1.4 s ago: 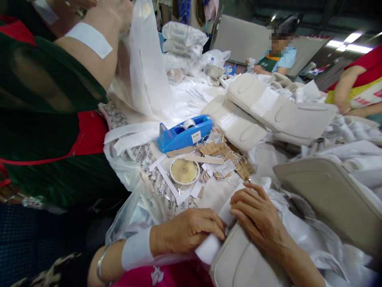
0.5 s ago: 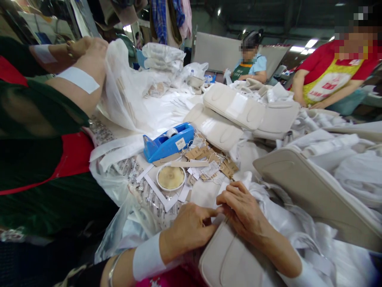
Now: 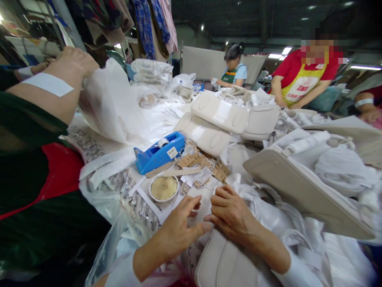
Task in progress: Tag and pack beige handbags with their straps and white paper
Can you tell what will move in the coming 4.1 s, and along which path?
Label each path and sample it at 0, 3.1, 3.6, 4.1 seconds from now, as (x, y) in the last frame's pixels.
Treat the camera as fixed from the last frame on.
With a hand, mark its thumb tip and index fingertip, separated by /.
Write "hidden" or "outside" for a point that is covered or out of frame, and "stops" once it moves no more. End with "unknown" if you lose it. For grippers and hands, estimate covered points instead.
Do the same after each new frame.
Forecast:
beige handbag with white paper band: (233, 259) (260, 47) (230, 79) (236, 79)
left hand: (210, 230)/(208, 204) (230, 36)/(207, 41) unknown
right hand: (204, 216)/(215, 223) (275, 64)/(267, 78) (239, 76)/(237, 82) (367, 42)/(350, 51)

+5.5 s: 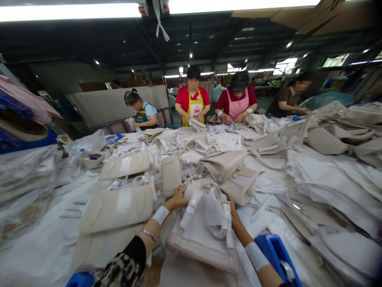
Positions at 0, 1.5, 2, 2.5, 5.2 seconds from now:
beige handbag with wrapped straps: (204, 226) (203, 269) outside outside outside
left hand: (190, 205)/(185, 185) (184, 231)/(180, 213) outside/(179, 285) outside (195, 280)/(191, 272)
right hand: (221, 209)/(226, 194) (222, 230)/(227, 216) (229, 284)/(223, 271) (224, 286)/(222, 273) unknown

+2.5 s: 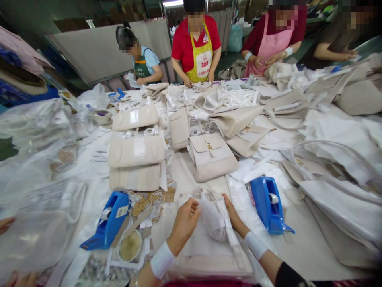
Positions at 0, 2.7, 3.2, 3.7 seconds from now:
beige handbag with wrapped straps: (209, 238) (215, 256) (213, 259) (214, 253)
left hand: (198, 208)/(198, 205) (200, 198)/(196, 194) (204, 214)/(191, 196) (187, 206)/(186, 200)

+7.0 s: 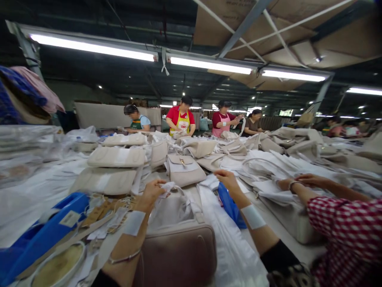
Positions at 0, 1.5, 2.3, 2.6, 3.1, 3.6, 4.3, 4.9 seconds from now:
left hand: (167, 191)/(165, 184) (167, 194)/(168, 186) (166, 193)/(170, 183) (169, 191)/(171, 184) (168, 193)/(169, 182) (169, 181)/(167, 177) (152, 172)/(145, 166) (138, 190)/(137, 186)
right hand: (214, 178)/(211, 176) (223, 209)/(226, 214) (167, 195)/(170, 194) (169, 195)/(171, 191) (169, 186)/(170, 188) (172, 190)/(167, 178) (163, 170)/(163, 169) (199, 215)/(200, 203)

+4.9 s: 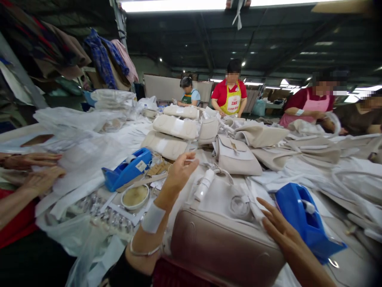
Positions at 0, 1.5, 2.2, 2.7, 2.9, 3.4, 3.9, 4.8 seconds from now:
beige handbag with wrapped straps: (224, 235) (219, 227) (214, 227) (213, 228) (213, 227) (221, 231) stops
left hand: (198, 162)/(196, 157) (191, 209)/(185, 209) (189, 206)/(183, 203) (213, 218)/(223, 213) (214, 220)/(222, 216) (198, 192)/(198, 183) (202, 186)/(197, 180) (200, 177)/(196, 168)
right hand: (263, 217)/(259, 201) (255, 226)/(261, 215) (244, 223)/(245, 217) (241, 224)/(240, 214) (233, 211)/(221, 197) (208, 201)/(204, 185) (207, 198)/(199, 186) (211, 205)/(208, 180)

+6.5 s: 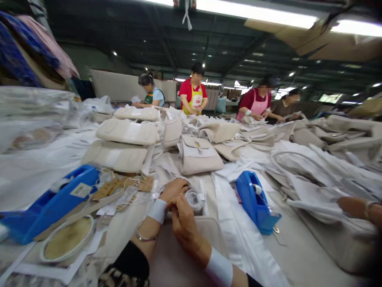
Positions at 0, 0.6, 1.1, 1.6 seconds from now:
long white paper strip: (230, 219) (234, 226) (236, 225) (237, 218)
right hand: (176, 212)/(169, 213) (224, 186)/(225, 188) (223, 184)/(227, 187) (235, 183)/(233, 187)

